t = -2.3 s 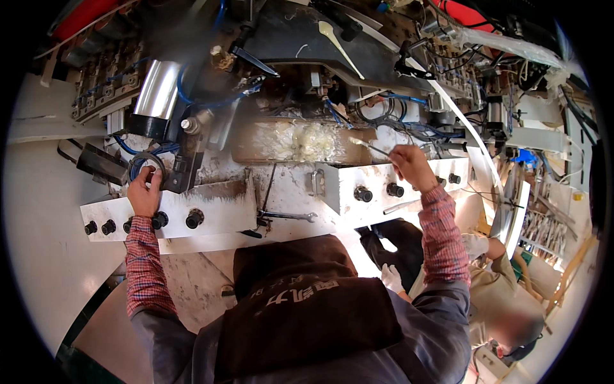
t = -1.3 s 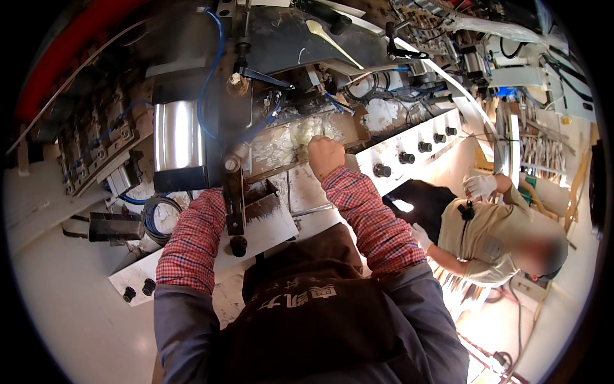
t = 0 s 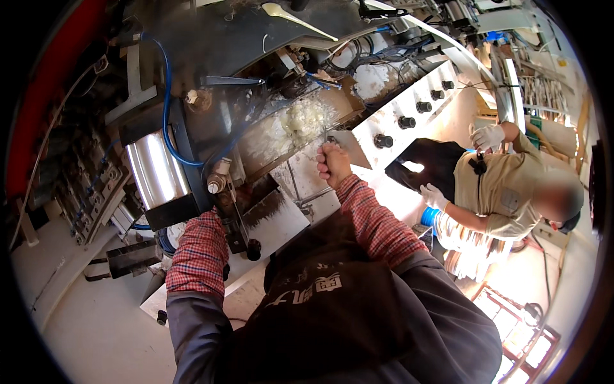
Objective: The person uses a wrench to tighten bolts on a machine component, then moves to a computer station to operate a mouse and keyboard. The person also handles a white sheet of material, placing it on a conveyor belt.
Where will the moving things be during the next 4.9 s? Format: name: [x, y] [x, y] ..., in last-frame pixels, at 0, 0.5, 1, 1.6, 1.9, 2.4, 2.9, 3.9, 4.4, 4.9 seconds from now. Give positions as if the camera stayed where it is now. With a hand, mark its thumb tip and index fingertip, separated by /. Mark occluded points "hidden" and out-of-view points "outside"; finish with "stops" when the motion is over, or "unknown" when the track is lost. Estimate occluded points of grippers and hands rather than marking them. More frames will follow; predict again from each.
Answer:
thin metal scraper tool: [331, 141] [332, 144] [343, 164] [300, 24] outside outside outside hidden hidden outside
left hand: [240, 187]/[240, 184] [234, 185]/[234, 182] [236, 180]/[233, 177] [189, 241]/[189, 243] [190, 236]/[190, 241] stops
right hand: [323, 146]/[320, 150] [330, 149]/[328, 157] [345, 185]/[343, 182] [364, 82]/[338, 53] [313, 34]/[300, 2] outside outside outside outside outside

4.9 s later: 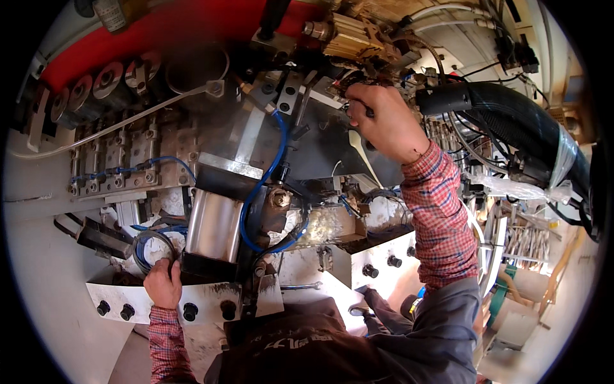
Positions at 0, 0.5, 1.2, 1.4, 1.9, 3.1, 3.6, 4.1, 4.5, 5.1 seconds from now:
thin metal scraper tool: [357, 106] [366, 115] [370, 117] [369, 118] [369, 117] [417, 168] [344, 249] [380, 232] [413, 215] [458, 188]
left hand: [175, 263]/[169, 266] [173, 265]/[166, 265] [169, 267]/[161, 267] [168, 270]/[161, 267] [173, 268]/[161, 263] [165, 265]/[158, 273] [170, 252]/[163, 254] [228, 225]/[217, 218] [221, 220]/[213, 219] [226, 258]/[215, 249]
right hand: [357, 106]/[352, 103] [372, 112]/[361, 109] [377, 121]/[370, 111] [377, 120]/[369, 112] [375, 123]/[367, 115] [440, 204]/[431, 187] [352, 258]/[347, 248] [340, 244]/[336, 241] [370, 247]/[365, 242] [479, 216]/[459, 203]

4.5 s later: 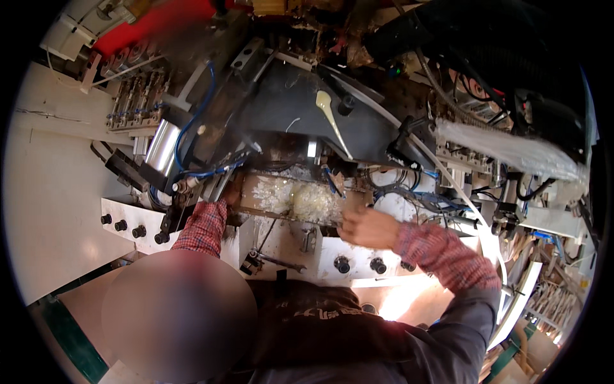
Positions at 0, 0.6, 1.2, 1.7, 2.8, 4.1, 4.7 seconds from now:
thin metal scraper tool: [388, 199] [451, 169] hidden hidden hidden hidden hidden
left hand: [230, 190]/[224, 189] [205, 215]/[200, 206] [208, 221]/[209, 205] [203, 232]/[205, 225] [205, 235]/[203, 228] unknown
right hand: [352, 238]/[346, 231] [479, 216]/[455, 194] [403, 88]/[391, 82] [368, 82]/[361, 72] [370, 91]/[362, 79] stops

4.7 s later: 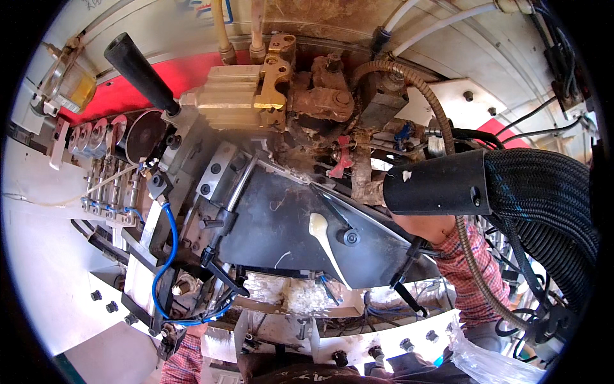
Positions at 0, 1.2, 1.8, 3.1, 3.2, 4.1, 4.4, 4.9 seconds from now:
thin metal scraper tool: hidden hidden hidden [333, 291] [334, 290] [397, 289] [382, 313] [324, 324]
right hand: [385, 193]/[376, 177] [434, 217]/[432, 218] [433, 349]/[427, 352] [343, 292]/[354, 296] [344, 291]/[355, 295] [402, 295]/[410, 295] [394, 334]/[390, 336] [339, 339]/[338, 333]

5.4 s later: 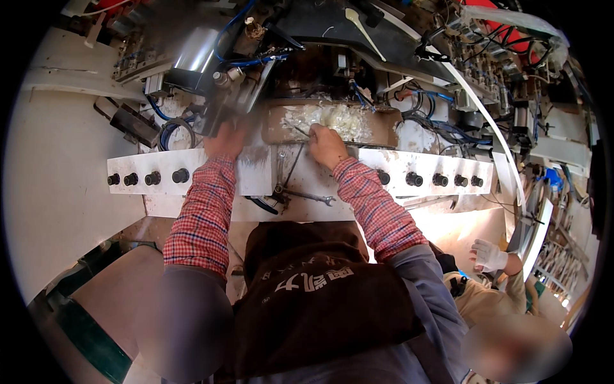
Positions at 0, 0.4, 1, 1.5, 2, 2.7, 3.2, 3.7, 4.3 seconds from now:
thin metal scraper tool: [302, 132] [301, 154] hidden hidden hidden hidden hidden hidden hidden
left hand: [243, 118]/[232, 122] [239, 121]/[228, 124] [234, 117]/[224, 119] [233, 118]/[225, 121] [228, 120]/[219, 124] [242, 129]/[236, 131] [239, 143]/[239, 133] [244, 132]/[236, 129] [248, 130]/[238, 130]
right hand: [315, 139]/[314, 135] [306, 164]/[305, 157] [353, 206]/[353, 200] [421, 209]/[418, 206] [402, 182]/[407, 185] [405, 188]/[406, 192] [405, 205]/[403, 210] [419, 181]/[417, 170] [370, 81]/[386, 48]

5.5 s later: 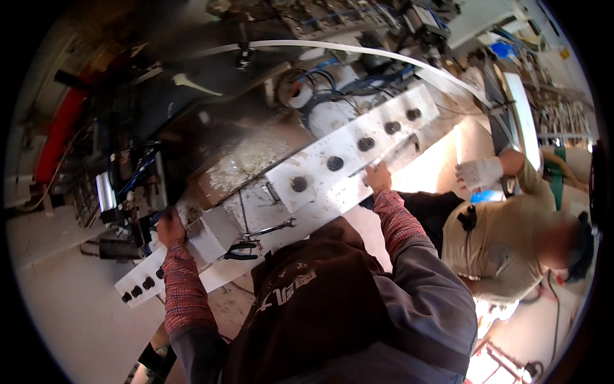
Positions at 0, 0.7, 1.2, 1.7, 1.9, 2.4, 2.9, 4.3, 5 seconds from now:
flat slotted metal blade: hidden hidden [424, 176] [230, 113] [206, 127] [277, 125] [266, 102] [217, 99] [234, 124]
spoon-shaped strip of hardened cream glue: [195, 85] [195, 85] [195, 85] [195, 85] [195, 85] [195, 85] [195, 85] [200, 82] [198, 108]
left hand: [178, 202]/[176, 206] [184, 200]/[181, 205] [220, 206]/[213, 202] [212, 206]/[200, 203] [215, 206]/[201, 203] [214, 207]/[203, 202] [213, 206]/[203, 203] [195, 126]/[182, 117] [202, 181]/[189, 171]
right hand: [371, 169]/[378, 168] [370, 161]/[370, 160] [417, 185]/[414, 186] [228, 115]/[228, 120] [210, 127]/[210, 130] [282, 127]/[280, 129] [271, 103]/[271, 107] [219, 100]/[215, 103] [251, 129]/[245, 129]

